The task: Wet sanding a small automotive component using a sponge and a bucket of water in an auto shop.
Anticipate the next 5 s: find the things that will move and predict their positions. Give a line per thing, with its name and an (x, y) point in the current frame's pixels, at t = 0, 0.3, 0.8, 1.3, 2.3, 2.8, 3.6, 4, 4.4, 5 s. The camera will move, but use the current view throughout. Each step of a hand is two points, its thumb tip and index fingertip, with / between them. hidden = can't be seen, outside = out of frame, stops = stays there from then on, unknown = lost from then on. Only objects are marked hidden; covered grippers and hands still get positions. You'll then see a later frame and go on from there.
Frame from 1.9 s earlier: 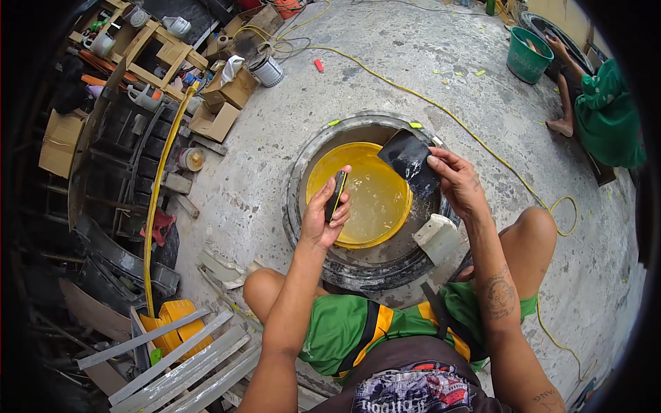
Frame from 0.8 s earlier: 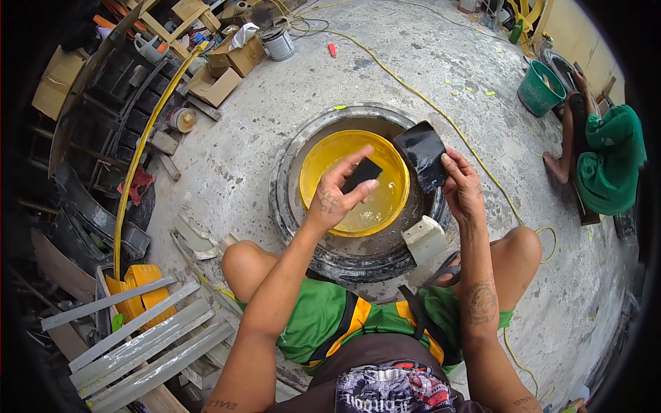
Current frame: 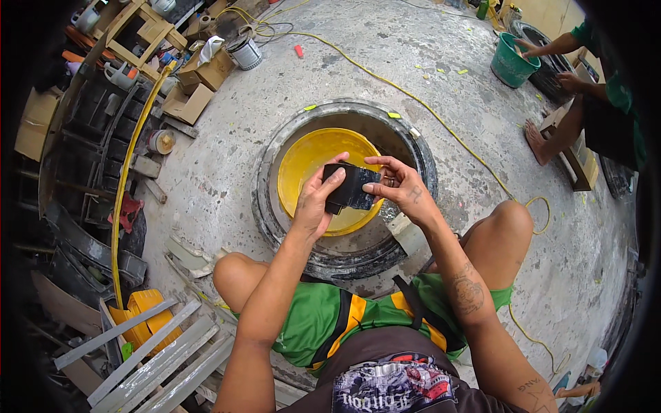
black and yellow sanding sponge: (334, 200) (330, 198) (338, 205) (337, 194) (339, 197) (342, 179) (341, 175) (375, 215) (395, 240) (396, 228)
black sandpaper sheet: (353, 186) (351, 183) (353, 188) (351, 177) (347, 180) (343, 178) (339, 179) (372, 218) (395, 244) (397, 230)
small white soap bar: (415, 132) (415, 132) (415, 132) (415, 132) (415, 132) (415, 132) (415, 132) (416, 135) (423, 139) (424, 227)
left hand: (336, 168)/(346, 156) (334, 167)/(342, 158) (340, 170)/(351, 164) (330, 165)/(347, 157) (348, 166)/(352, 156) (346, 165)/(341, 152) (342, 169)/(337, 168) (375, 219)/(371, 210) (399, 245)/(396, 236) (401, 233)/(391, 224)
right hand: (367, 189)/(366, 166) (366, 190)/(362, 168) (364, 185)/(361, 165) (369, 176)/(366, 159) (363, 180)/(362, 159) (357, 185)/(357, 171) (365, 181)/(369, 163) (408, 133)/(416, 130) (421, 143)/(428, 141) (421, 236)/(424, 232)

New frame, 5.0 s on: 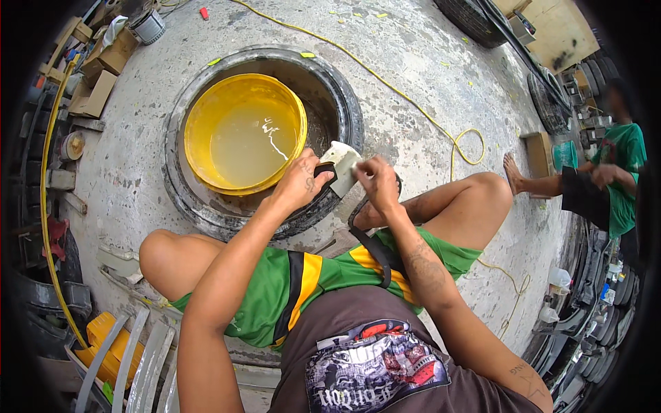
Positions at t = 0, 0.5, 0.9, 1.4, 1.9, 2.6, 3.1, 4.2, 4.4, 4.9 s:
black and yellow sanding sponge: (324, 171) (320, 169) (321, 168) (325, 166) (319, 170) (322, 168) (325, 170) (328, 170) (331, 178) (199, 143)
black sandpaper sheet: (325, 173) (321, 171) (322, 170) (326, 168) (320, 172) (323, 170) (327, 172) (329, 172) (332, 180) (200, 146)
curved gray automotive part: (340, 165) (338, 165) (335, 165) (340, 163) (336, 163) (333, 162) (333, 161) (320, 151) (330, 161) (262, 133)
small white soap bar: (355, 166) (349, 166) (351, 163) (359, 158) (348, 182) (350, 152) (354, 101) stops
left hand: (331, 175)/(317, 169) (327, 174)/(314, 165) (328, 173)/(315, 165) (331, 173)/(318, 164) (329, 174)/(316, 164) (329, 174)/(316, 164) (332, 175)/(319, 167) (332, 176)/(325, 165) (334, 183)/(330, 170) (204, 157)/(197, 138)
right hand: (353, 177)/(356, 171) (350, 173)/(351, 166) (352, 164)/(353, 157) (357, 163)/(360, 158) (350, 181)/(353, 176) (346, 155)/(349, 152) (351, 100)/(356, 96) (326, 159)/(319, 134) (338, 174)/(324, 150) (277, 117)/(297, 111)

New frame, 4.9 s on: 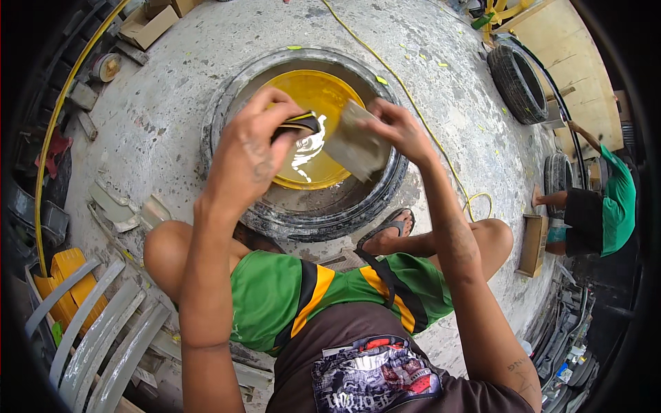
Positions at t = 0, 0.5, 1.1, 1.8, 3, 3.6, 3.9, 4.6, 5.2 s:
black and yellow sanding sponge: (299, 122) (285, 108) (334, 108) (367, 201) (375, 196) (369, 189) (381, 183) (381, 178) (378, 176)
black sandpaper sheet: (299, 125) (287, 110) (334, 108) (366, 204) (375, 198) (369, 191) (382, 184) (381, 179) (378, 178)
curved gray automotive part: (356, 141) (373, 150) (391, 161) (378, 205) (384, 206) stops
left hand: (298, 137)/(301, 116) (275, 123)/(274, 108) (343, 107)/(332, 99) (374, 202)/(366, 195) (378, 197)/(378, 188) (371, 193)/(365, 186) (380, 192)/(377, 186) (379, 187)/(375, 180) (378, 182)/(375, 174)
right hand: (359, 129)/(375, 131) (313, 147)/(319, 141) (408, 158)/(404, 154) (400, 197)/(387, 205) (396, 201)/(399, 203) (397, 194)/(399, 193) stops

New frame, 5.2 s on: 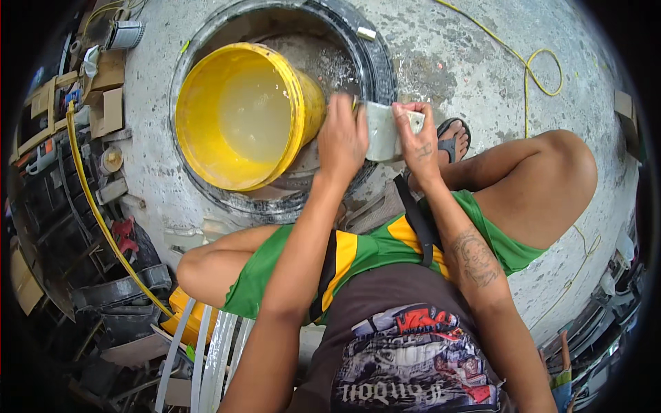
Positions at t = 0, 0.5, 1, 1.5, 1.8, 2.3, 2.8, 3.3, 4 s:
black and yellow sanding sponge: (355, 106) (358, 148) (362, 99) (357, 143) (343, 99) (359, 149) (358, 111) (355, 152) (361, 152)
black sandpaper sheet: (357, 108) (360, 149) (365, 100) (359, 145) (346, 99) (360, 150) (360, 112) (357, 153) (363, 153)
left hand: (360, 113)/(351, 106) (367, 139)/(358, 131) (367, 118)/(357, 112) (367, 135)/(357, 131) (356, 110)/(345, 106) (362, 145)/(356, 136) (361, 127)/(356, 119) (362, 141)/(354, 140) (367, 141)/(360, 139)
right hand: (397, 109)/(405, 110) (413, 109)/(412, 112) (410, 108)/(412, 114) (405, 112)/(415, 114) (403, 106)/(413, 108) stops

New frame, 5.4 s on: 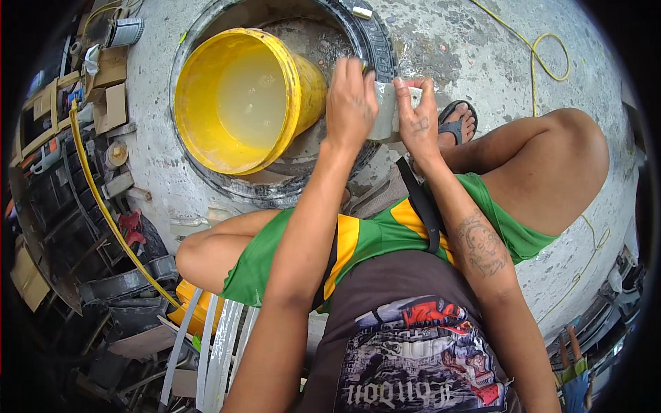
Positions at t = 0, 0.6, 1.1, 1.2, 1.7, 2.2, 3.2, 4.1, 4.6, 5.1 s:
black and yellow sanding sponge: (366, 68) (360, 67) (356, 66) (356, 100) (349, 122) (354, 75) (350, 106) (352, 121) (353, 129) (352, 75)
black sandpaper sheet: (368, 70) (368, 112) (358, 67) (358, 102) (351, 125) (356, 76) (353, 107) (355, 81) (355, 131) (354, 76)
left hand: (371, 89)/(364, 83) (369, 108)/(363, 105) (361, 86)/(354, 81) (360, 107)/(355, 102) (355, 119)/(350, 112) (358, 91)/(352, 84) (356, 107)/(349, 99) (361, 90)/(355, 86) (359, 116)/(352, 106) (356, 86)/(346, 80)

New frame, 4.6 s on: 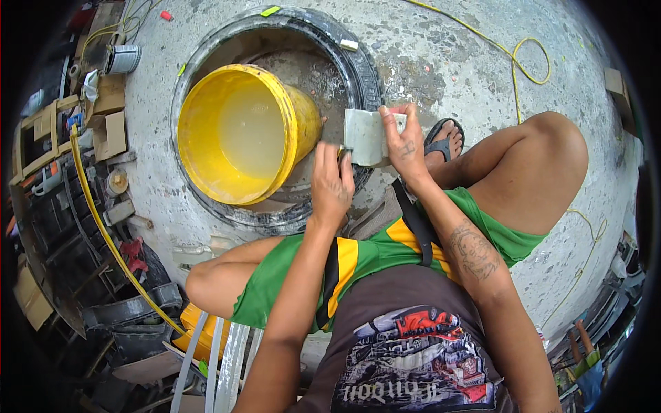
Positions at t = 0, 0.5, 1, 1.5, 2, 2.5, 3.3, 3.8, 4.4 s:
black and yellow sanding sponge: (343, 154) (338, 102) (341, 124) (337, 149) (345, 138) hidden hidden hidden hidden
black sandpaper sheet: (345, 155) (340, 103) (343, 124) (339, 150) (347, 139) (357, 139) (359, 133) (360, 128) hidden
left hand: (348, 140)/(341, 132) (342, 113)/(334, 107) (344, 136)/(338, 128) (341, 150)/(338, 140) (348, 139)/(343, 131) (361, 140)/(358, 135) (357, 123)/(354, 118) (362, 130)/(358, 123) (360, 118)/(356, 113)

